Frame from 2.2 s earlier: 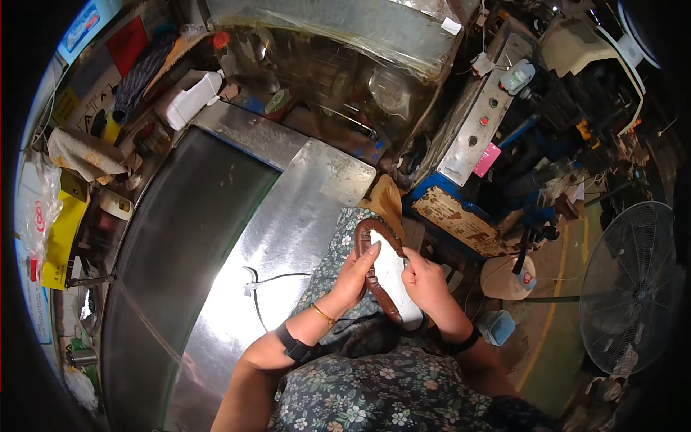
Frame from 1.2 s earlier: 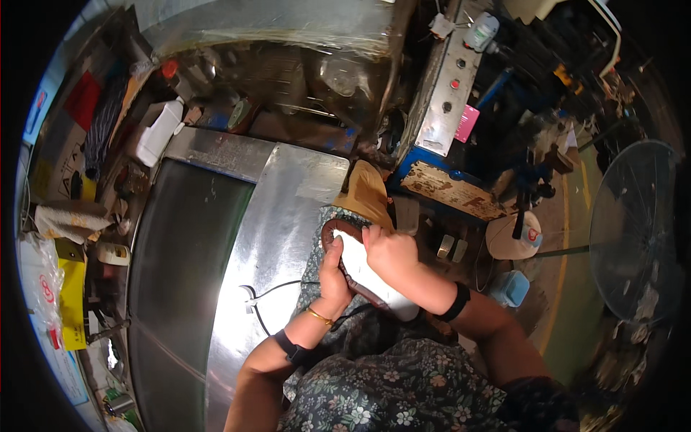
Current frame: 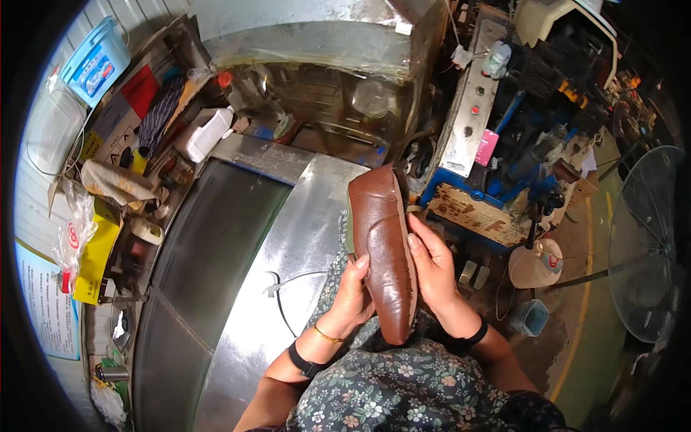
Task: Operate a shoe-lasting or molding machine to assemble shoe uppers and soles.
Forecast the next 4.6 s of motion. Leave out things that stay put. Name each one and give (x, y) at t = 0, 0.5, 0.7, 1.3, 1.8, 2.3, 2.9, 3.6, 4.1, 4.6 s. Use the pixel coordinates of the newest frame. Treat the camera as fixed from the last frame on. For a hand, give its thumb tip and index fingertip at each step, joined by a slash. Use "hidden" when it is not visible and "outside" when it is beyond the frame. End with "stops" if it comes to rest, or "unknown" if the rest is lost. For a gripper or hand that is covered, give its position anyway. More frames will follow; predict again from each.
brown leather shoe on a green last: (383, 254) (378, 225) (422, 215) (581, 128) (573, 129) (570, 114) (573, 103) stops
left hand: (364, 254)/(387, 245) (371, 247)/(367, 228) (389, 271)/(364, 221) (404, 425)/(507, 387) outside/(516, 431) (359, 278)/(363, 257) (341, 282)/(350, 268) (351, 283)/(353, 270) stops
right hand: (409, 240)/(408, 218) (390, 289)/(404, 230) (451, 254)/(437, 221) (570, 152)/(581, 134) (557, 154)/(571, 134) (553, 135)/(567, 119) (557, 120)/(569, 106) (559, 119)/(570, 106) (565, 110)/(576, 101) (566, 113)/(576, 103)

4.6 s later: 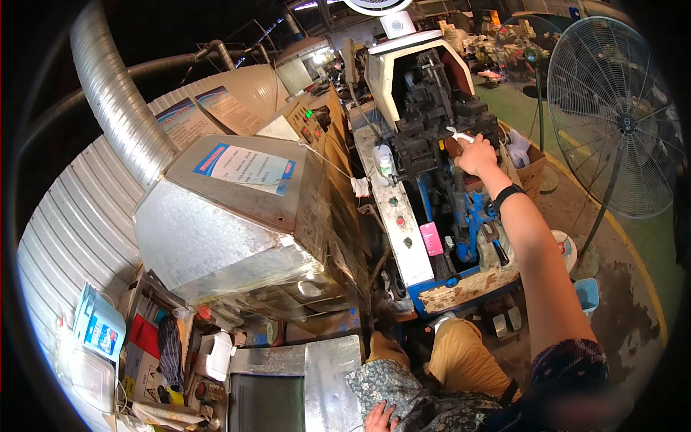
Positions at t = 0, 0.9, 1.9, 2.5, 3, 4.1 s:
brown leather shoe on a green last: (461, 146) (472, 162) (390, 405) (285, 327) stops
left hand: (393, 417)/(389, 409) (395, 416)/(391, 406) (340, 411)/(330, 408) outside/(348, 430) (404, 411)/(401, 404) (355, 396)/(349, 389)
right hand: (460, 160)/(462, 140) (479, 187)/(486, 158) (414, 380)/(409, 386) (346, 425)/(341, 422) (396, 419)/(387, 416) outside

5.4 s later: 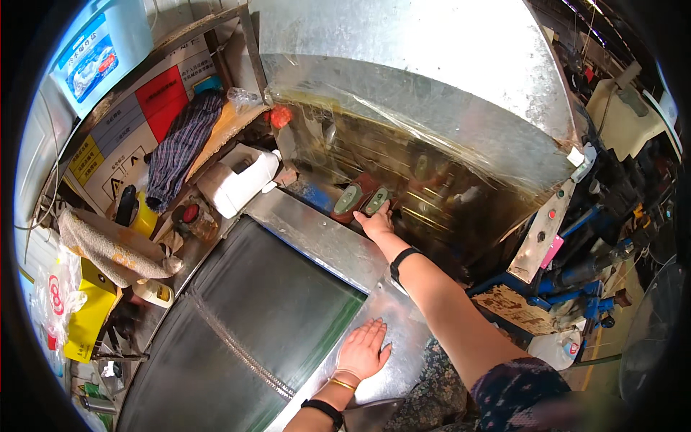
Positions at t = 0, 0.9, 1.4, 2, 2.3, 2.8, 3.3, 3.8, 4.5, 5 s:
brown leather shoe on a green last: (376, 205) (523, 406) (465, 424) outside outside outside outside (411, 247) (392, 229) (392, 229)
brown leather shoe on a green last: hidden hidden hidden hidden hidden outside outside outside (227, 410) outside
left hand: (389, 346)/(383, 327) (493, 406)/(500, 360) (470, 394)/(462, 358) (462, 429)/(455, 388) outside/(453, 418) outside/(458, 411) outside/(447, 417) outside (245, 402)/(248, 397) outside/(460, 411)
right hand: (354, 215)/(389, 199) (520, 341)/(489, 341) (476, 378)/(466, 356) (480, 402)/(459, 379) outside/(451, 421) (462, 430)/(455, 414) (528, 411)/(507, 402) (431, 237)/(428, 219) (468, 375)/(463, 372) outside

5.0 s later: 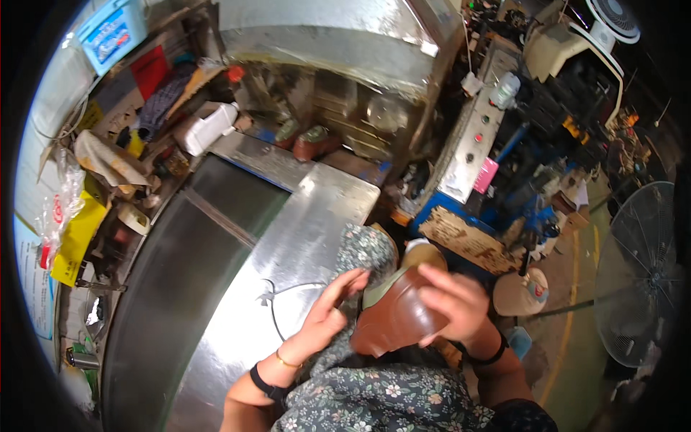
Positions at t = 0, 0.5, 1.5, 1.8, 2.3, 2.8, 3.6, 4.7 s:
brown leather shoe on a green last: (397, 311) (431, 337) (377, 297) (375, 296) (362, 282) (364, 282) (521, 209) (565, 161)
left hand: (342, 316)/(359, 269) (436, 359)/(421, 284) (369, 272)/(361, 254) (363, 265)/(363, 249) (347, 268)/(351, 257) (325, 252)/(352, 253) (354, 303)/(363, 303) (357, 288)/(362, 287)
right hand: (411, 341)/(418, 292) (421, 370)/(425, 347) (387, 283)/(386, 294) (377, 300)/(383, 279) (368, 278)/(375, 258) (386, 260)/(365, 264) (538, 238)/(543, 211) (559, 175)/(572, 159)

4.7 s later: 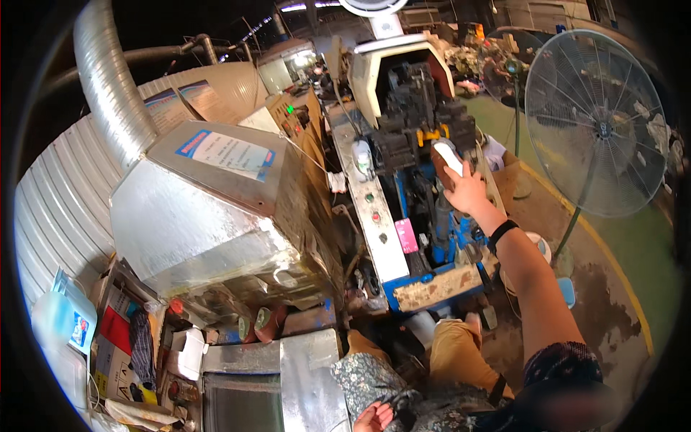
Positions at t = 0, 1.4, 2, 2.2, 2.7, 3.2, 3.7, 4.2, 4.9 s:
brown leather shoe on a green last: (448, 165) (440, 152) (440, 152) (435, 149) (441, 145) (452, 145) (441, 185) (362, 392) (305, 319)
right hand: (447, 193)/(445, 167) (396, 359)/(393, 350) (399, 234)/(400, 234) (426, 160)/(429, 143) (433, 158)/(435, 134) (442, 167)/(449, 147) (453, 225)/(459, 192) (393, 390)/(371, 359) (314, 341)/(315, 329)

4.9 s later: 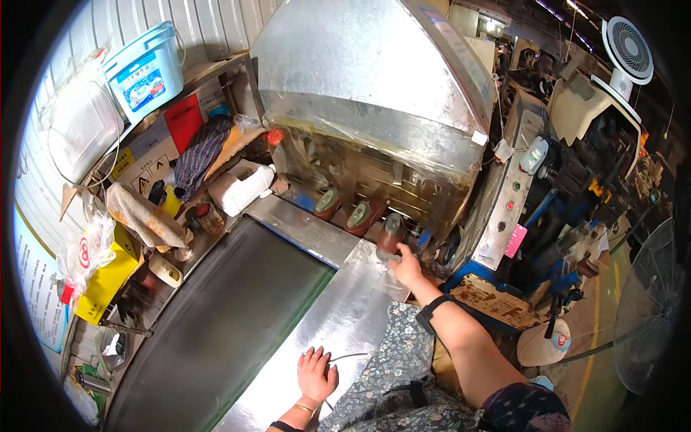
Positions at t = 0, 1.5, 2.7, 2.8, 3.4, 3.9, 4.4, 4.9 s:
brown leather shoe on a green last: (391, 234) (355, 201) stops
left hand: (335, 369)/(330, 356) (344, 350)/(335, 337) (351, 333)/(353, 323) (350, 334)/(350, 324) (311, 406)/(302, 396) (409, 367)/(406, 362) stops
right hand: (388, 261)/(396, 251) (375, 361)/(373, 350) (385, 287)/(380, 284) (390, 335)/(383, 333) (374, 374)/(372, 371) (357, 370)/(358, 361) (360, 367)/(363, 359) (365, 377)/(363, 367)

